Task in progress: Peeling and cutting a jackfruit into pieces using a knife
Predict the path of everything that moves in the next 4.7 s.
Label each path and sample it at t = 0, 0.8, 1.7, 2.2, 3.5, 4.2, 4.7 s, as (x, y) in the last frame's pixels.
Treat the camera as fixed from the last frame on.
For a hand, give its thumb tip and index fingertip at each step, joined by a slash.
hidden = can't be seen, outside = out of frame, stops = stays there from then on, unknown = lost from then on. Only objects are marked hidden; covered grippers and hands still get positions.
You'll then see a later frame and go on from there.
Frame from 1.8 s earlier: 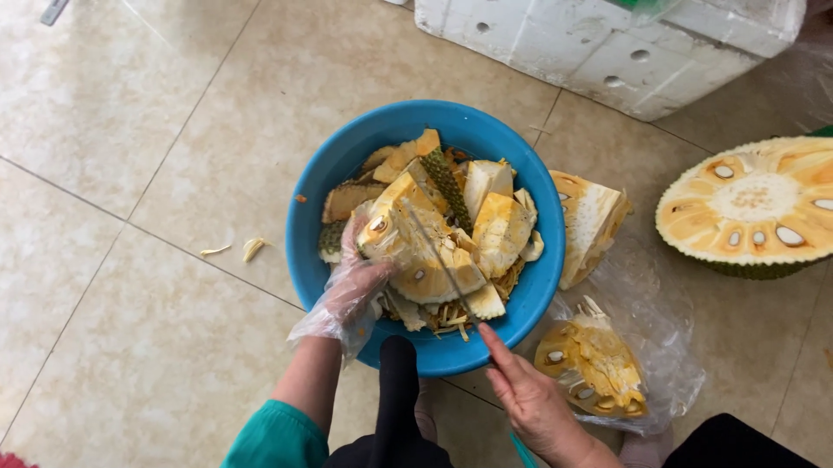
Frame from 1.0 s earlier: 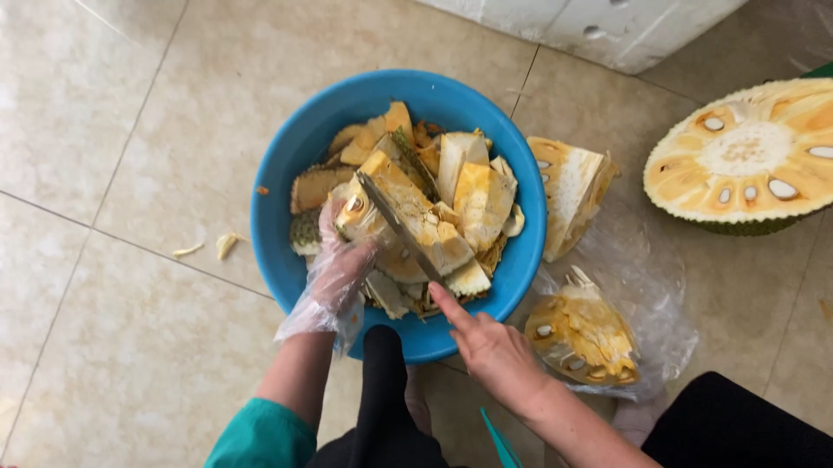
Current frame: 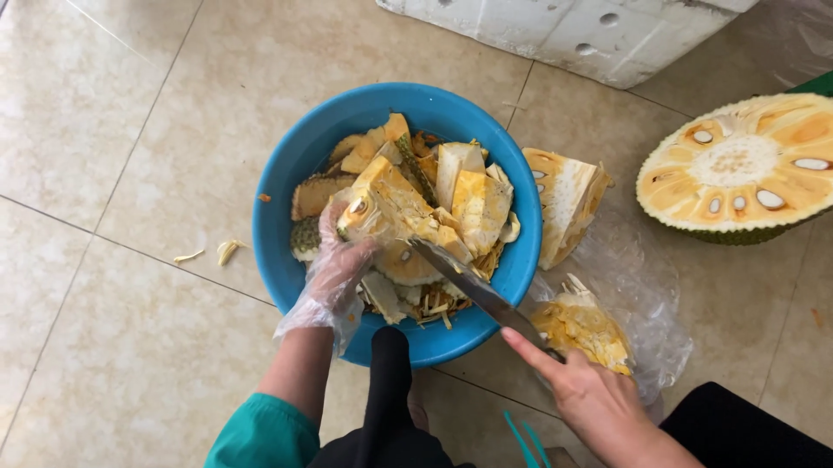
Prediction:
large knife with wooden handle: (501, 309) (568, 303) (473, 330) (467, 324) (494, 303) (457, 294) (469, 285)
jackfruit wedge: (397, 224) (394, 230) (413, 233) stops
left hand: (381, 244)/(348, 201) (388, 172)/(355, 165) (401, 251)/(363, 227) (416, 248)/(368, 230) (417, 253)/(365, 233) (412, 254)/(364, 240) (419, 253)/(368, 239)
right hand: (566, 372)/(506, 328) (597, 392)/(596, 317) (509, 412)/(491, 350) (503, 399)/(479, 348) (564, 389)/(501, 322) (506, 383)/(469, 320) (534, 374)/(478, 306)

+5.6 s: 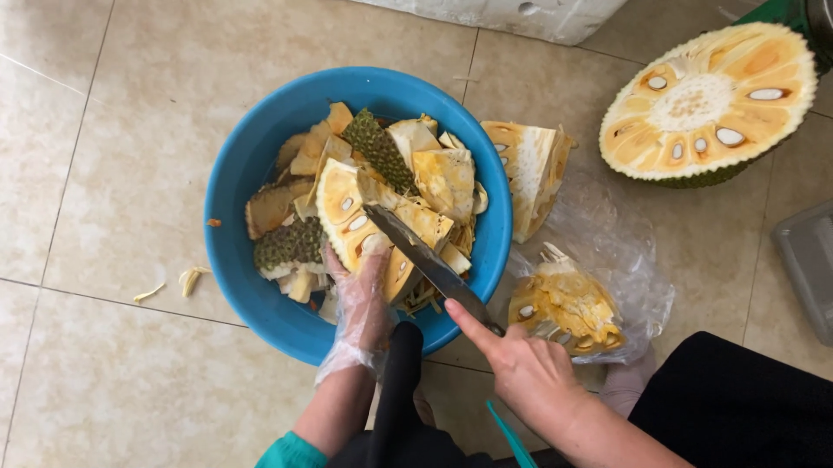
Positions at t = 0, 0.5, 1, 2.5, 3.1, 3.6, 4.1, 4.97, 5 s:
large knife with wooden handle: (446, 281) (438, 284) (443, 279) (450, 270) (435, 259) (502, 265) (510, 235) (521, 241) (525, 236)
jackfruit wedge: (377, 227) (375, 232) (377, 231) (376, 231) (373, 229) (375, 241) (401, 227) (406, 181) (408, 181)
left hand: (377, 249)/(326, 242) (374, 250)/(326, 245) (376, 246)/(325, 240) (367, 234)/(306, 218) (373, 227)/(311, 204) (359, 228)/(305, 197) (395, 255)/(387, 186) (427, 199)/(401, 115) (427, 199)/(401, 115)
right hand: (519, 359)/(451, 305) (494, 357)/(456, 291) (515, 359)/(445, 296) (505, 340)/(460, 273) (499, 333)/(448, 269) (525, 335)/(513, 254) (542, 297)/(523, 240) (565, 291)/(578, 284) (566, 288)/(580, 283)

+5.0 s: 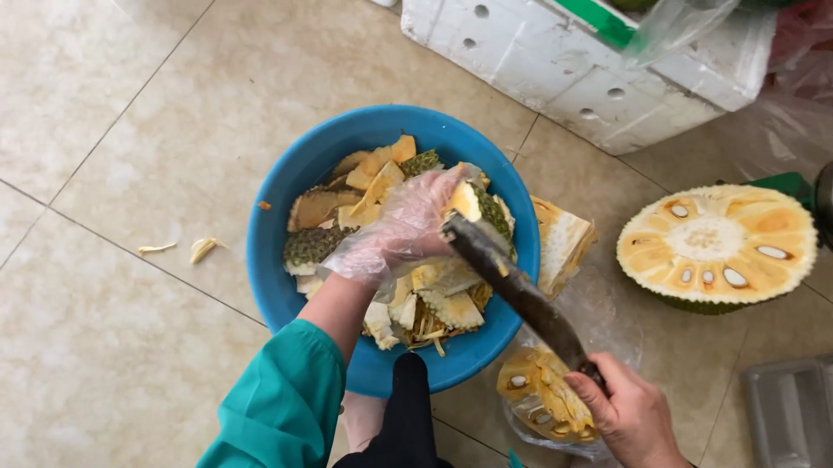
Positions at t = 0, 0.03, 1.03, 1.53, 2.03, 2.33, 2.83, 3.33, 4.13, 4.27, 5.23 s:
large knife with wooden handle: (540, 316) (545, 312) (565, 299) (548, 263) (480, 282) (518, 294) (546, 263) (502, 247) (478, 266) (474, 258) (478, 289)
jackfruit wedge: (462, 227) (463, 228) (454, 223) (458, 219) (422, 247) (422, 253) (415, 241) (409, 238) (396, 275) (396, 269) (424, 303)
left hand: (478, 250)/(476, 169) (478, 250)/(476, 169) (467, 237)/(467, 181) (462, 246)/(467, 184) (414, 236)/(412, 216) (403, 212)/(433, 209) (437, 257)/(398, 233) (436, 248)/(394, 222) (379, 277)/(398, 245) (397, 243)/(413, 250) (427, 280)/(401, 245)
right hand: (573, 376)/(581, 373) (574, 373)/(583, 372) (600, 333)/(611, 336) (574, 294)/(586, 301) (510, 313)/(532, 328) (557, 324)/(582, 334) (597, 281)/(607, 291) (545, 262)/(570, 273) (506, 287)/(539, 302) (506, 280)/(529, 293) (494, 319)/(518, 334)

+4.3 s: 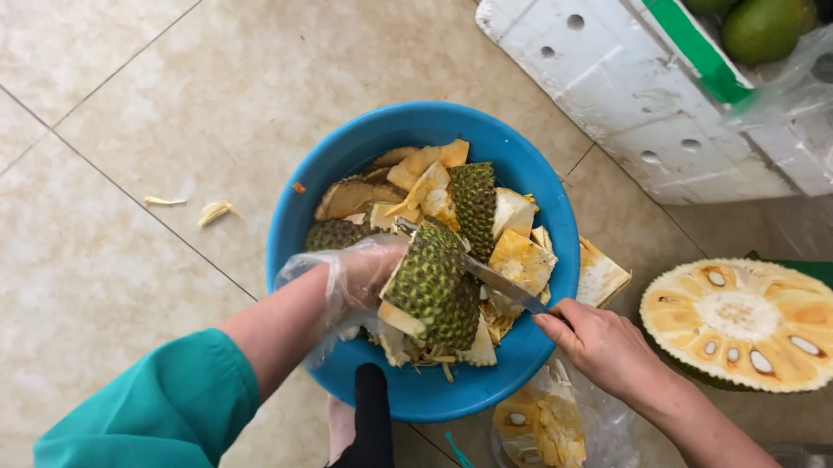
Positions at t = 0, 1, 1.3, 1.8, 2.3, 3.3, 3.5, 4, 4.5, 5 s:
large knife with wooden handle: (508, 289) (502, 319) (470, 279) (543, 354) (579, 376) (466, 311) (515, 358) (498, 334) (493, 331) (466, 322)
jackfruit wedge: (427, 286) (456, 334) (454, 337) (438, 328) (447, 306) (424, 284) (427, 283) (421, 289) (414, 298) (436, 329)
long spiky jackfruit rind strip: hidden hidden hidden (487, 319) (479, 249) stops
left hand: (435, 260)/(446, 267) (468, 314)/(439, 262) (471, 339)/(454, 273) (437, 343)/(420, 269) (415, 284)/(403, 243) (429, 302)/(416, 259) (432, 308)/(403, 264) (416, 315)/(405, 274) (405, 284)/(415, 275) (434, 340)/(427, 305)
right hand: (539, 321)/(559, 338) (514, 356)/(535, 375) (507, 315)/(513, 341) (552, 352)/(570, 405) (591, 422)/(582, 461) (488, 348)/(520, 363) (553, 403)/(580, 417) (511, 362)/(535, 384) (506, 366)/(532, 391) (469, 352)/(497, 372)

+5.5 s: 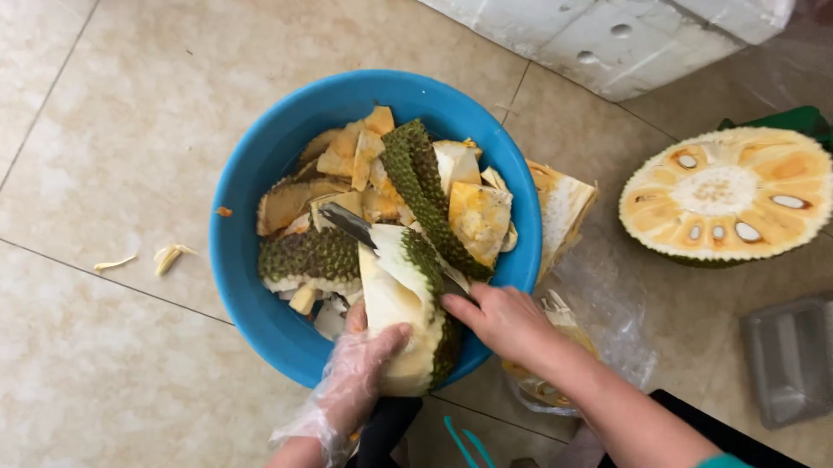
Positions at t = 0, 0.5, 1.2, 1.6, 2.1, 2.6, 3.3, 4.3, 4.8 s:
large knife with wooden handle: (442, 279) (484, 298) (535, 328) (489, 391) (484, 374) (454, 342) (494, 349) (462, 323) (509, 316)
jackfruit wedge: (406, 309) (409, 310) (372, 314) (394, 293) (388, 290) (389, 281) (387, 295) (392, 312) (395, 303)
left hand: (406, 331)/(390, 293) (407, 328)/(394, 290) (356, 317)/(364, 284) (344, 282)/(351, 278) (356, 283)/(330, 263) (355, 279)/(334, 273) (386, 325)/(342, 267) (379, 307)/(378, 294) (373, 304)/(381, 288)
right hand: (452, 306)/(487, 327) (481, 302)/(503, 329) (566, 376)/(567, 411) (520, 430)/(542, 432) (516, 414)/(542, 406) (495, 392)/(526, 385) (521, 382)/(543, 379) (471, 354)/(502, 365) (506, 339)/(537, 349)

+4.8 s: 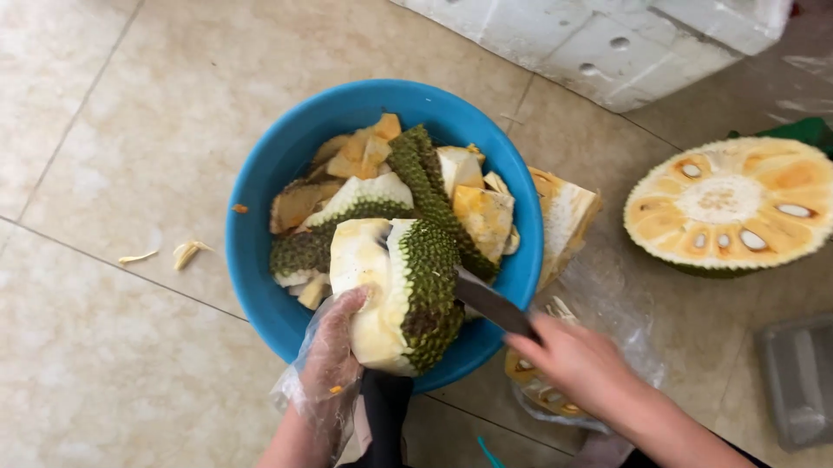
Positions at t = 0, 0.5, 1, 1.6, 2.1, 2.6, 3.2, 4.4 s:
large knife with wooden handle: (501, 309) (443, 258) (453, 272) (488, 305) (511, 307) (509, 328) (492, 320) (496, 361)
jackfruit wedge: (391, 294) (373, 288) (363, 281) (407, 290) (383, 303) (332, 301) (305, 279) (368, 259)
white-faced jackfruit rind slice: hidden hidden hidden (450, 267) (440, 235) (396, 179) (399, 190) (399, 190)
left hand: (369, 293)/(378, 280) (362, 274)/(357, 265) (364, 275)/(330, 249) (404, 297)/(355, 261) (357, 288)/(338, 276) (294, 309)/(310, 283) (258, 302)/(289, 256) (335, 239)/(365, 225)
right hand: (498, 331)/(528, 343) (459, 289)/(491, 306) (460, 287)/(482, 318) (478, 309)/(500, 350) (502, 302)/(525, 347) (508, 323)/(533, 359) (509, 336)/(535, 375) (535, 409)/(556, 390)

